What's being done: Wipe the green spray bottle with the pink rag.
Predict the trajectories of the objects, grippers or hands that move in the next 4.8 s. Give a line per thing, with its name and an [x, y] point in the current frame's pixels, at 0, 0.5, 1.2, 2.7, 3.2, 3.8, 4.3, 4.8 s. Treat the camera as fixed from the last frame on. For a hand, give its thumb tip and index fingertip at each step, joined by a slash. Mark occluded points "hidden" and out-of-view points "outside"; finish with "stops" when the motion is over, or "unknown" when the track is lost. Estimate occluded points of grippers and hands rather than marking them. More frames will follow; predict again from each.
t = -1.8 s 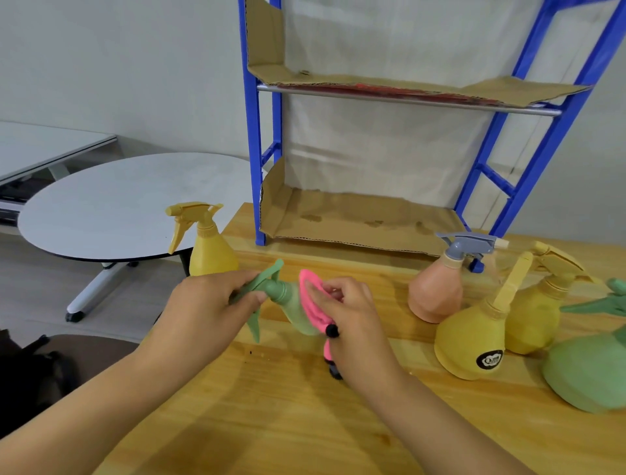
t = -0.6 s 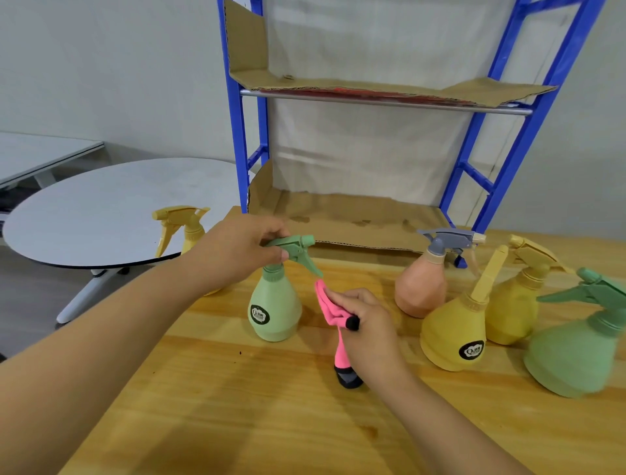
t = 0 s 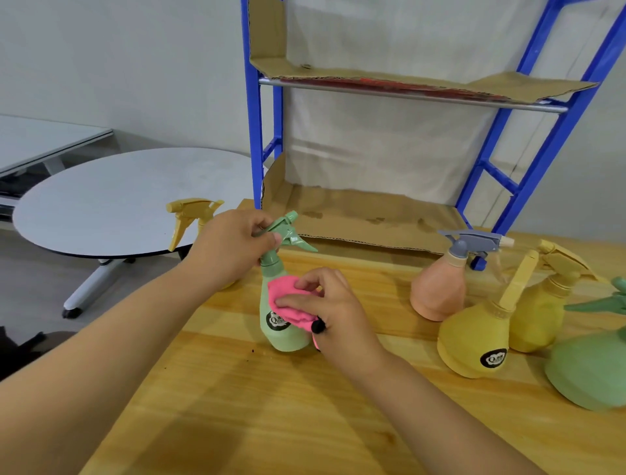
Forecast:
green spray bottle with black label: [280, 306] [267, 297] [273, 327] [285, 307] [294, 338] [253, 293] [258, 292] [189, 292]
pink rag with black trim: [293, 302] [297, 329] [318, 317] [334, 306] [321, 307] [325, 298] [328, 300] [360, 304]
left hand: [279, 232]/[278, 237] [235, 241]/[228, 256] [224, 273]/[230, 278] [246, 317]/[263, 304] [247, 345]/[267, 336] [186, 315]/[199, 296] [198, 309]/[198, 302] [184, 248]/[178, 233]
right hand: [292, 309]/[276, 294] [302, 343]/[280, 331] [321, 318]/[292, 300] [337, 294]/[314, 273] [325, 300]/[285, 296] [316, 285]/[302, 245] [318, 288]/[305, 250] [357, 285]/[342, 252]

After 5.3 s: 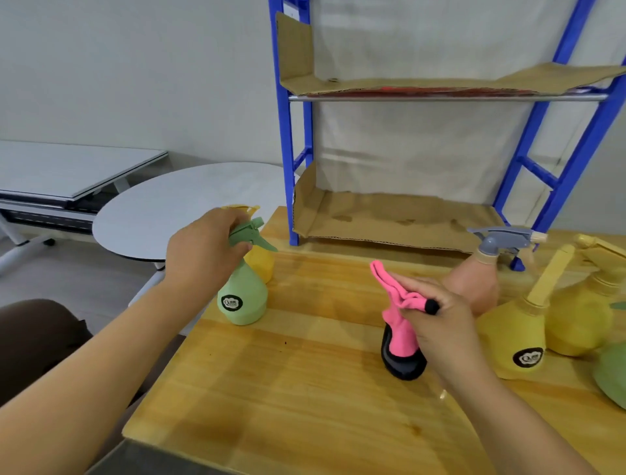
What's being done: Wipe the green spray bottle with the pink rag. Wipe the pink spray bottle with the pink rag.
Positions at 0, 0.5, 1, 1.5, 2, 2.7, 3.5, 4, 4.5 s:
green spray bottle with black label: [243, 286] [245, 270] stops
pink rag with black trim: [401, 317] [474, 356] [487, 372] [427, 311] [379, 300] [380, 312] [440, 327] [379, 291] [383, 309]
pink spray bottle with gray trigger: [476, 276] [476, 276] [444, 282] [368, 313] [358, 316] [362, 316] [387, 319] [372, 325] [379, 319]
left hand: [249, 239]/[244, 215] [480, 236]/[490, 203] [446, 243]/[455, 241] [374, 256]/[395, 257] [376, 260]/[396, 254] [375, 263]/[389, 266] [390, 252]/[400, 253] [387, 247]/[405, 253] [391, 248]/[408, 255]
right hand: [395, 308]/[383, 273] [455, 346]/[465, 308] [467, 357]/[481, 325] [423, 309]/[433, 267] [382, 306]/[377, 276] [378, 313]/[374, 293] [441, 330]/[439, 291] [387, 290]/[378, 270] [387, 316]/[369, 305]

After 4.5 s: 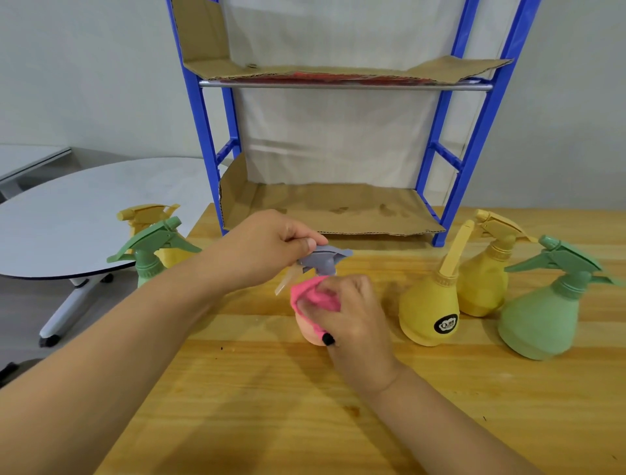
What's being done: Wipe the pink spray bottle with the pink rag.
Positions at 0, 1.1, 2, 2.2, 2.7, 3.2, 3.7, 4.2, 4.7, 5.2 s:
pink rag with black trim: [313, 299] [301, 301] [304, 314] [313, 321] [315, 310] [304, 313] [307, 307] [319, 297] [320, 288] [305, 310]
pink spray bottle with gray trigger: [313, 309] [292, 294] [283, 293] [281, 295] [278, 305] [276, 313] [287, 324] [294, 317] [299, 318] [278, 308]
left hand: [315, 237]/[332, 241] [286, 246]/[292, 251] [270, 243]/[281, 245] [254, 247]/[269, 243] [240, 271]/[257, 258] [251, 293]/[269, 277] [251, 329]/[271, 307] [258, 342]/[284, 330] [260, 365]/[289, 348] [252, 329]/[271, 301]
right hand: [318, 305]/[300, 296] [306, 312]/[291, 303] [308, 321]/[292, 319] [313, 326]/[300, 328] [304, 317]/[300, 307] [302, 308]/[274, 278] [309, 307]/[274, 290] [323, 291]/[288, 281] [328, 274]/[283, 280] [312, 314]/[277, 288]

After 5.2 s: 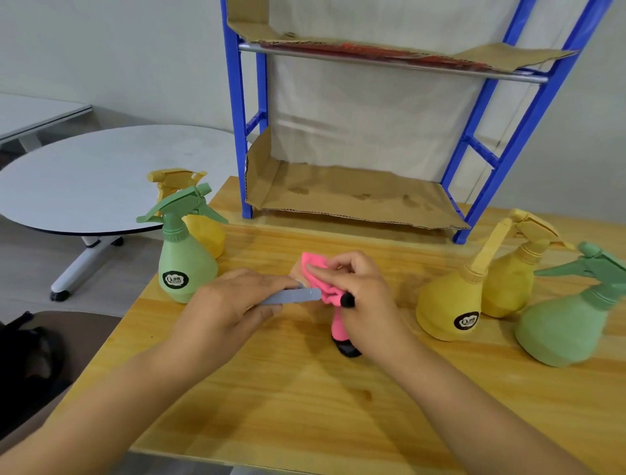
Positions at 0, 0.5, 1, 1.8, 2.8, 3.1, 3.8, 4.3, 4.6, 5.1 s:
pink rag with black trim: [329, 292] [364, 300] [358, 300] [381, 303] [346, 290] [333, 289] [322, 309] [320, 297] [327, 270] [351, 283]
pink spray bottle with gray trigger: [301, 286] [318, 288] [321, 292] [332, 291] [326, 278] [325, 276] [327, 274] [327, 269] [326, 278] [315, 275]
left hand: [280, 303]/[300, 278] [308, 248]/[322, 245] [319, 258]/[327, 200] [326, 272]/[286, 241] [330, 234]/[363, 212] [333, 228]/[348, 227] [343, 228]/[332, 229] [341, 222]/[325, 225] [341, 223]/[327, 225] [307, 240]/[298, 241]
right hand: [334, 296]/[304, 266] [363, 293]/[344, 262] [353, 290]/[336, 262] [378, 297]/[372, 259] [359, 306]/[338, 283] [344, 303]/[323, 278] [342, 331]/[312, 304] [338, 319]/[308, 292] [336, 278]/[318, 255] [362, 298]/[341, 268]

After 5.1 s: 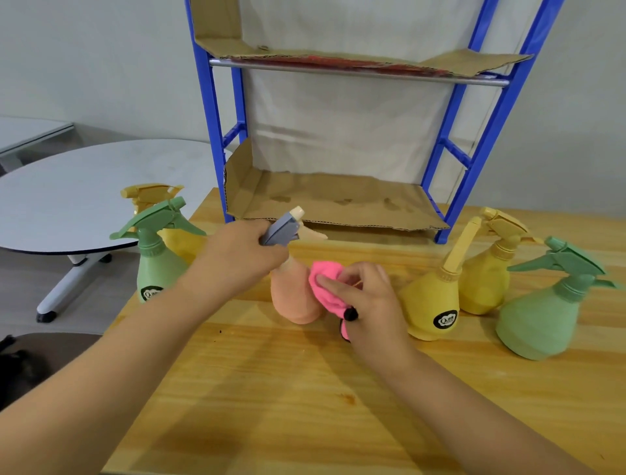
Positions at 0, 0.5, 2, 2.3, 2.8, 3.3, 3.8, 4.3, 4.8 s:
pink rag with black trim: [330, 288] [325, 305] [354, 282] [342, 302] [328, 312] [272, 294] [273, 306] [248, 317] [233, 340]
pink spray bottle with gray trigger: [292, 282] [277, 296] [289, 271] [279, 263] [272, 270] [257, 318] [174, 326] [165, 323] [173, 329]
left hand: [282, 248]/[274, 249] [248, 280]/[244, 268] [240, 269]/[233, 264] [228, 264]/[222, 257] [211, 269]/[209, 263] [211, 307]/[199, 308] [158, 288]/[134, 286] [125, 255]/[135, 269] [121, 280]/[171, 246]
right hand: [341, 303]/[318, 274] [330, 302]/[308, 264] [352, 277]/[341, 227] [335, 289]/[333, 242] [320, 291]/[311, 251] [278, 300]/[247, 281] [278, 306]/[239, 279] [254, 324]/[211, 297] [252, 353]/[193, 322]

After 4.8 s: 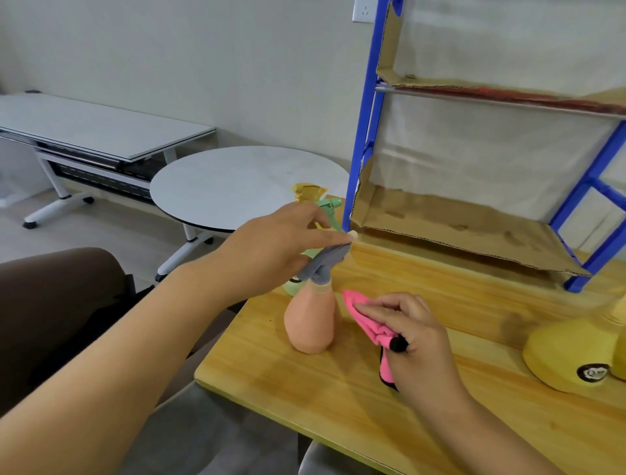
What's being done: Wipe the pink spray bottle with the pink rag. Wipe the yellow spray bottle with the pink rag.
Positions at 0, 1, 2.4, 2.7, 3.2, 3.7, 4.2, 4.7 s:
pink rag with black trim: [376, 330] [311, 324] outside [620, 318] [503, 306] [498, 321] [473, 322] [459, 354]
pink spray bottle with gray trigger: [313, 309] [310, 299] [335, 286] stops
yellow spray bottle with black label: [579, 347] [579, 347] [562, 347] [503, 332] [467, 327] [461, 325] [452, 312] [456, 311]
left hand: [308, 257]/[350, 237] [326, 246]/[321, 245] [612, 305]/[613, 298] [548, 297]/[563, 291] [473, 275]/[507, 260] [533, 282]/[527, 281] [515, 267]/[498, 265] [510, 268]/[484, 262]
right hand: [385, 348]/[351, 305] [334, 360]/[304, 324] outside [621, 341]/[622, 281] [505, 323]/[510, 280] [488, 329]/[494, 295] [480, 330]/[461, 313] [469, 370]/[445, 350]

